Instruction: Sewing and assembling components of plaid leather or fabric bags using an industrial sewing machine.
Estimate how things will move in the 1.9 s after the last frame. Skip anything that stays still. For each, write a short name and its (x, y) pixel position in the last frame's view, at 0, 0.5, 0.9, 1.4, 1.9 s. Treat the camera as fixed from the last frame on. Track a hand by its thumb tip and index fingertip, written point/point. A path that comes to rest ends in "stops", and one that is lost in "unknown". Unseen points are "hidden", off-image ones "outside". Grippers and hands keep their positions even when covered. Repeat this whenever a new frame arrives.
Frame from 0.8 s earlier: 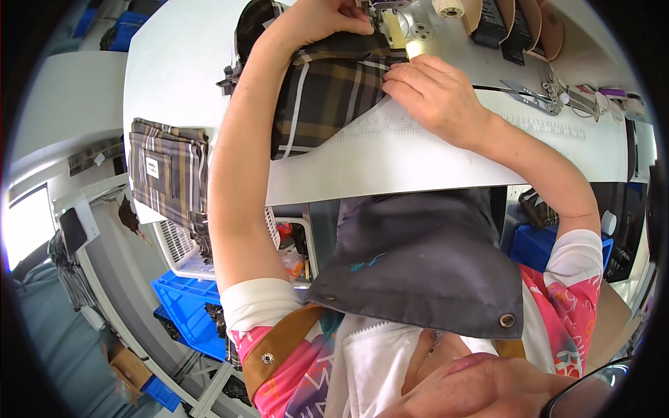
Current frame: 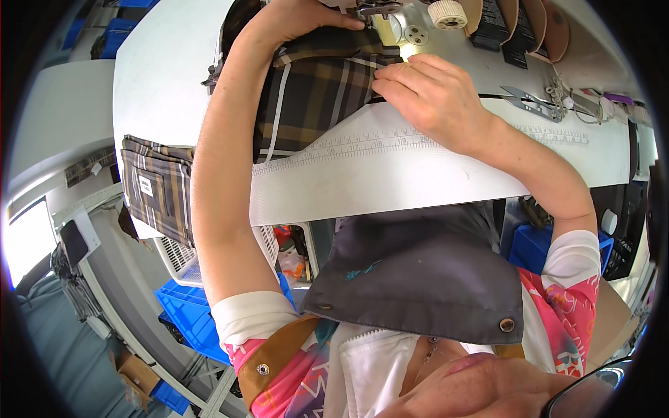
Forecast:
dark plaid fabric bag piece: (308, 79) (307, 75) (286, 58) (253, 43) (314, 37)
left hand: (355, 27)/(348, 1) (352, 20)/outside (362, 97)/(372, 80) (346, 48)/(359, 37) (300, 22)/(314, 7)
right hand: (398, 95)/(395, 93) (396, 88)/(395, 88) (409, 100)/(394, 87) (401, 58)/(387, 40) (422, 58)/(414, 42)

